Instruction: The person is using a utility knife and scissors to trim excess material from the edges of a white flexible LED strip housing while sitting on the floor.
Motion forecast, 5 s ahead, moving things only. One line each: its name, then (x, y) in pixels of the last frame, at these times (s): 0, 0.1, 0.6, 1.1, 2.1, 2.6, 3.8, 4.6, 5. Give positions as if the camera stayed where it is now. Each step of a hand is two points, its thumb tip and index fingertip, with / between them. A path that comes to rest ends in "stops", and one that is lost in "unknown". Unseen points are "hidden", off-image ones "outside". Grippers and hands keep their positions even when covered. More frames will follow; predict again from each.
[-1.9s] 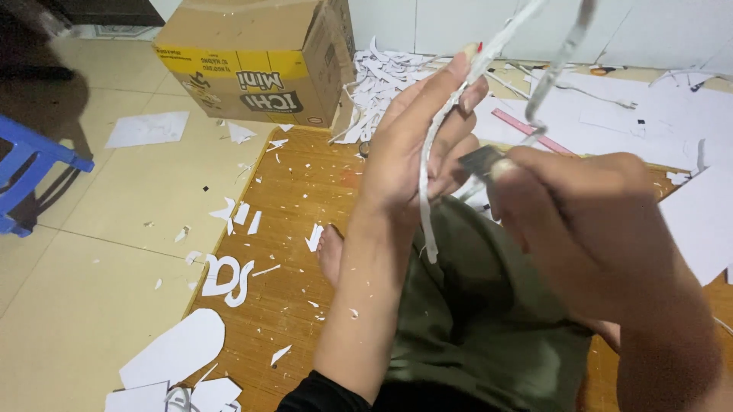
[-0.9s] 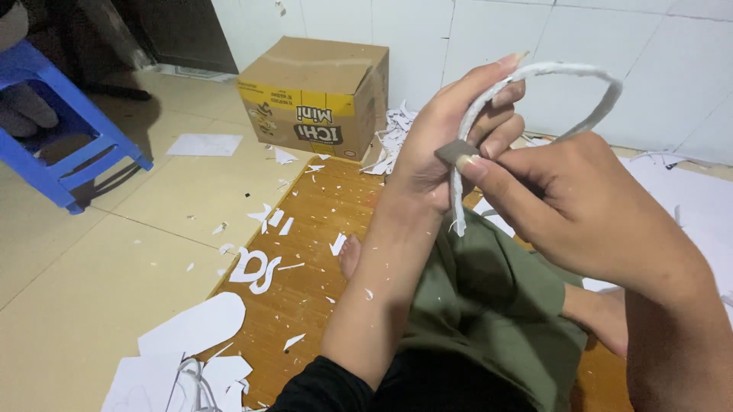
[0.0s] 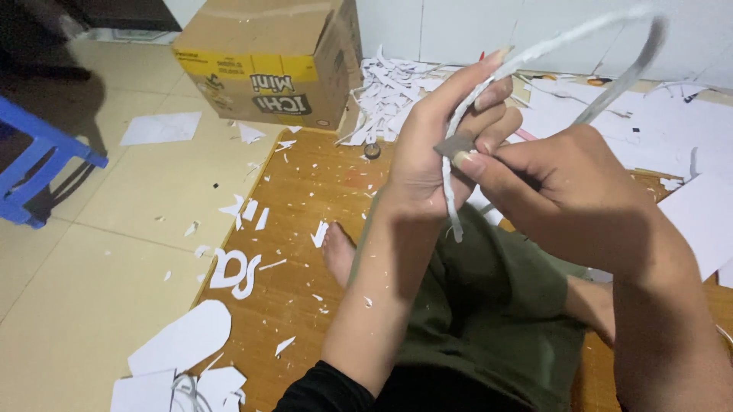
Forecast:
white flexible LED strip: (555, 44) (556, 44) (602, 2) outside outside outside outside outside outside
orange and black utility knife: (487, 164) (489, 154) (507, 125) (579, 129) (677, 92) (666, 93) (670, 112) (651, 121) (649, 106)
left hand: (484, 70)/(484, 93) (485, 61)/(491, 69) (514, 13)/(497, 53) outside/(589, 34) outside outside outside/(666, 3) outside/(686, 10) outside/(663, 0)
right hand: (475, 168)/(485, 208) (477, 160)/(495, 204) (496, 133)/(496, 188) (565, 148)/(596, 223) (657, 111)/(628, 166) (650, 109)/(628, 184) (654, 127)/(638, 183) (650, 72)/(601, 168) (642, 66)/(611, 160)

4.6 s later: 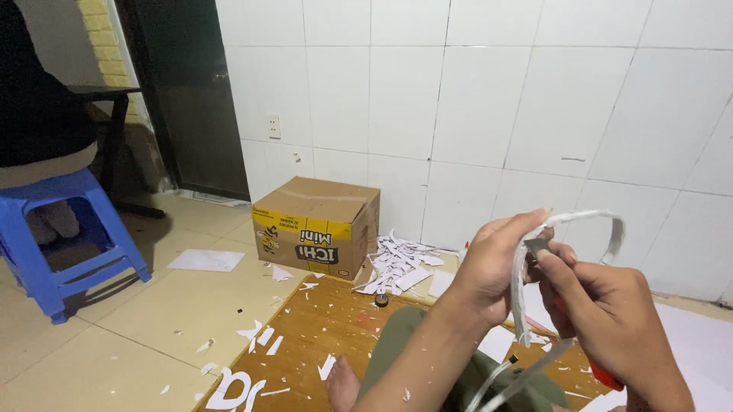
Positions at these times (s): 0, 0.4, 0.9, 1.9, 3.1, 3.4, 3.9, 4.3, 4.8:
white flexible LED strip: (582, 214) (571, 206) (601, 209) (577, 213) (560, 232) (578, 248) (545, 267) (526, 236) (514, 226)
orange and black utility knife: (559, 286) (553, 277) (555, 259) (551, 270) (532, 284) (545, 291) (534, 309) (537, 265) (514, 287)
left hand: (536, 212)/(547, 233) (518, 208)/(534, 228) (528, 206)/(542, 245) (517, 217)/(531, 242) (516, 240)/(517, 253) (531, 253)/(539, 268) (525, 267)/(527, 277) (535, 258)/(535, 251) (498, 242)/(505, 252)
right hand: (547, 259)/(542, 315) (541, 256)/(544, 309) (541, 252)/(535, 290) (535, 268)/(543, 310) (513, 275)/(511, 300) (531, 281)/(524, 308) (528, 303)/(532, 329) (516, 265)/(530, 274) (498, 287)/(512, 294)

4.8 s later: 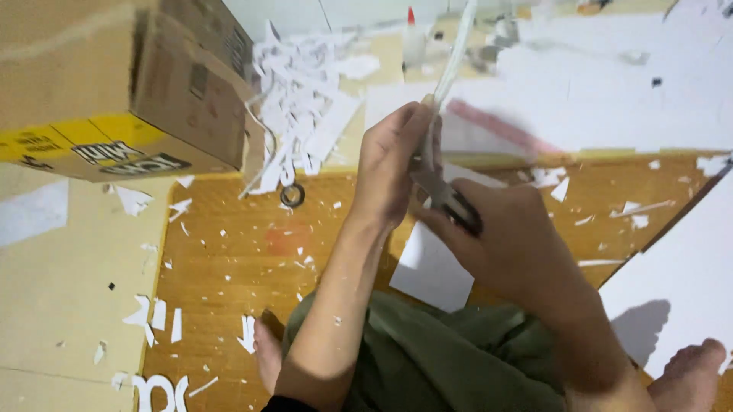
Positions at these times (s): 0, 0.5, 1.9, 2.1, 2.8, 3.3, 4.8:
white flexible LED strip: (454, 63) (466, 121) (503, 187) (506, 183) (494, 187) (492, 188) (504, 190)
orange and black utility knife: (458, 208) (494, 225) (489, 235) (494, 249) (483, 253) (490, 246) (473, 241)
left hand: (420, 115)/(436, 135) (420, 152)/(436, 173) (460, 192)/(467, 219) (461, 193)/(464, 221) (454, 187)/(460, 205) (451, 186)/(468, 189) (461, 193)/(451, 214)
right hand: (427, 218)/(455, 220) (494, 207)/(492, 229) (475, 233)/(468, 254) (468, 234)/(461, 258) (458, 243)/(459, 265) (465, 238)/(471, 264) (453, 228)/(466, 247)

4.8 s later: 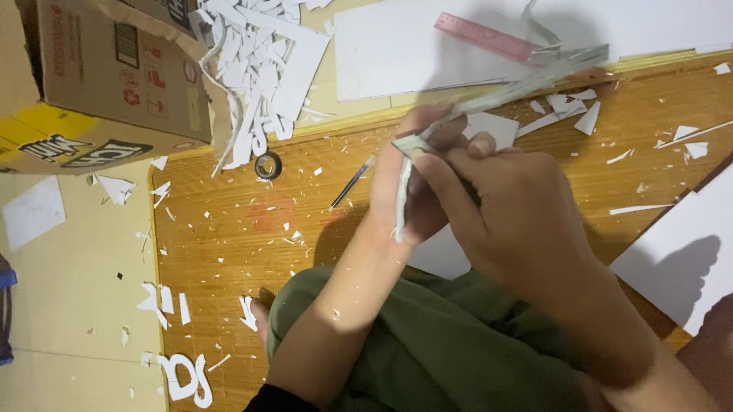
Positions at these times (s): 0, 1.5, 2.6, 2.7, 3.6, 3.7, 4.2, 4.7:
white flexible LED strip: (510, 94) (490, 104) (509, 111) (506, 111) (519, 101) (518, 103) (484, 91) (490, 96)
orange and black utility knife: (460, 183) (473, 197) (474, 195) (470, 196) (474, 189) (474, 190) (469, 196) (457, 190)
left hand: (442, 107)/(427, 145) (439, 115)/(490, 137) (448, 125)/(458, 161) (446, 125)/(449, 163) (452, 132)/(474, 122) (460, 126)/(492, 152) (418, 98)/(450, 137) (421, 108)/(481, 140)
right hand: (429, 169)/(452, 191) (436, 178)/(446, 220) (438, 174)/(446, 209) (437, 181)/(445, 214) (440, 173)/(451, 216) (439, 176)/(451, 214) (454, 207)/(443, 210) (439, 198)/(448, 201)

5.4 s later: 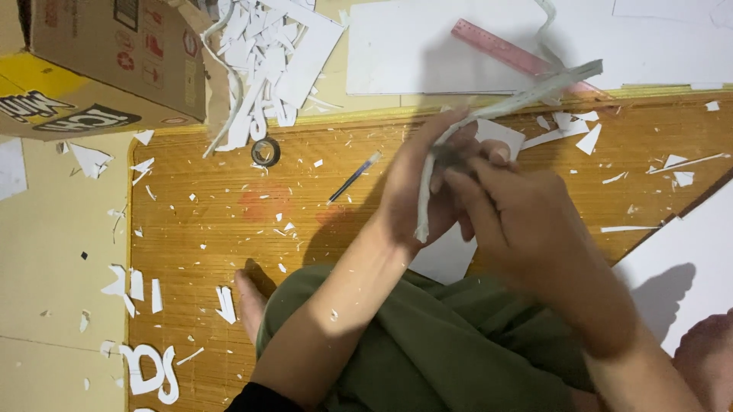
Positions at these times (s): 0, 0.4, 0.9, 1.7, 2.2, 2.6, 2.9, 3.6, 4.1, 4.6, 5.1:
white flexible LED strip: (527, 97) (519, 96) (537, 104) (529, 99) (528, 109) (527, 106) (527, 111) (432, 26) (323, 135) (398, 213) (569, 77)
orange and black utility knife: (475, 185) (478, 205) (483, 184) (478, 201) (472, 186) (470, 192) (479, 174) (514, 179) (411, 376) outside (595, 319)
left hand: (452, 103)/(464, 154) (446, 111)/(466, 137) (463, 114)/(444, 161) (454, 109)/(463, 145) (463, 116)/(471, 155) (456, 116)/(458, 149) (461, 119)/(465, 157) (355, 58)/(361, 107) (272, 126)/(340, 184) (321, 177)/(434, 164) outside/(646, 89)
right hand: (459, 189)/(456, 207) (453, 206)/(462, 243) (462, 182)/(463, 191) (454, 201)/(457, 220) (470, 183)/(467, 224) (455, 193)/(457, 215) (466, 173)/(463, 179) (488, 181)/(483, 205) (332, 375)/(330, 344) outside/(443, 402) (657, 218)/(550, 297)

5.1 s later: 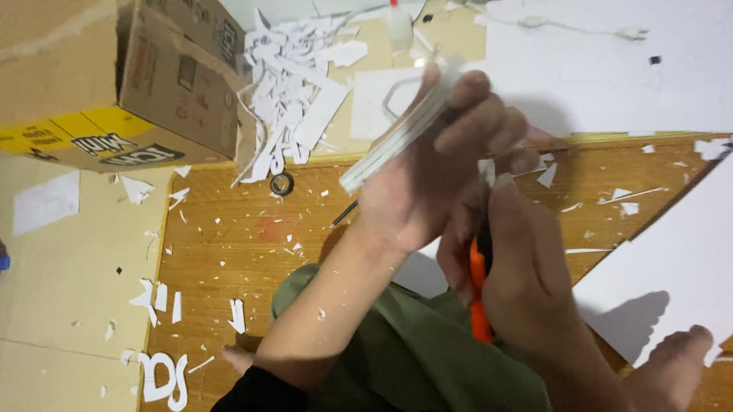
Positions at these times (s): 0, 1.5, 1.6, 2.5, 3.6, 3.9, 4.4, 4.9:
white flexible LED strip: (424, 114) (403, 159) (402, 160) (406, 161) (408, 160) (415, 160) (395, 116) (388, 169)
orange and black utility knife: (481, 252) (414, 207) (413, 210) (410, 214) (411, 209) (422, 203) (447, 227) (444, 251)
left hand: (422, 70)/(448, 118) (404, 137)/(419, 157) (403, 138)/(424, 154) (400, 140)/(420, 154) (406, 138)/(427, 156) (412, 135)/(419, 171) (409, 135)/(423, 151) (362, 126)/(407, 137)
right hand: (504, 189)/(459, 243) (392, 197)/(400, 232) (388, 199)/(396, 236) (390, 202)/(404, 241) (399, 195)/(413, 244) (415, 180)/(422, 229) (431, 179)/(427, 227) (412, 217)/(412, 231)

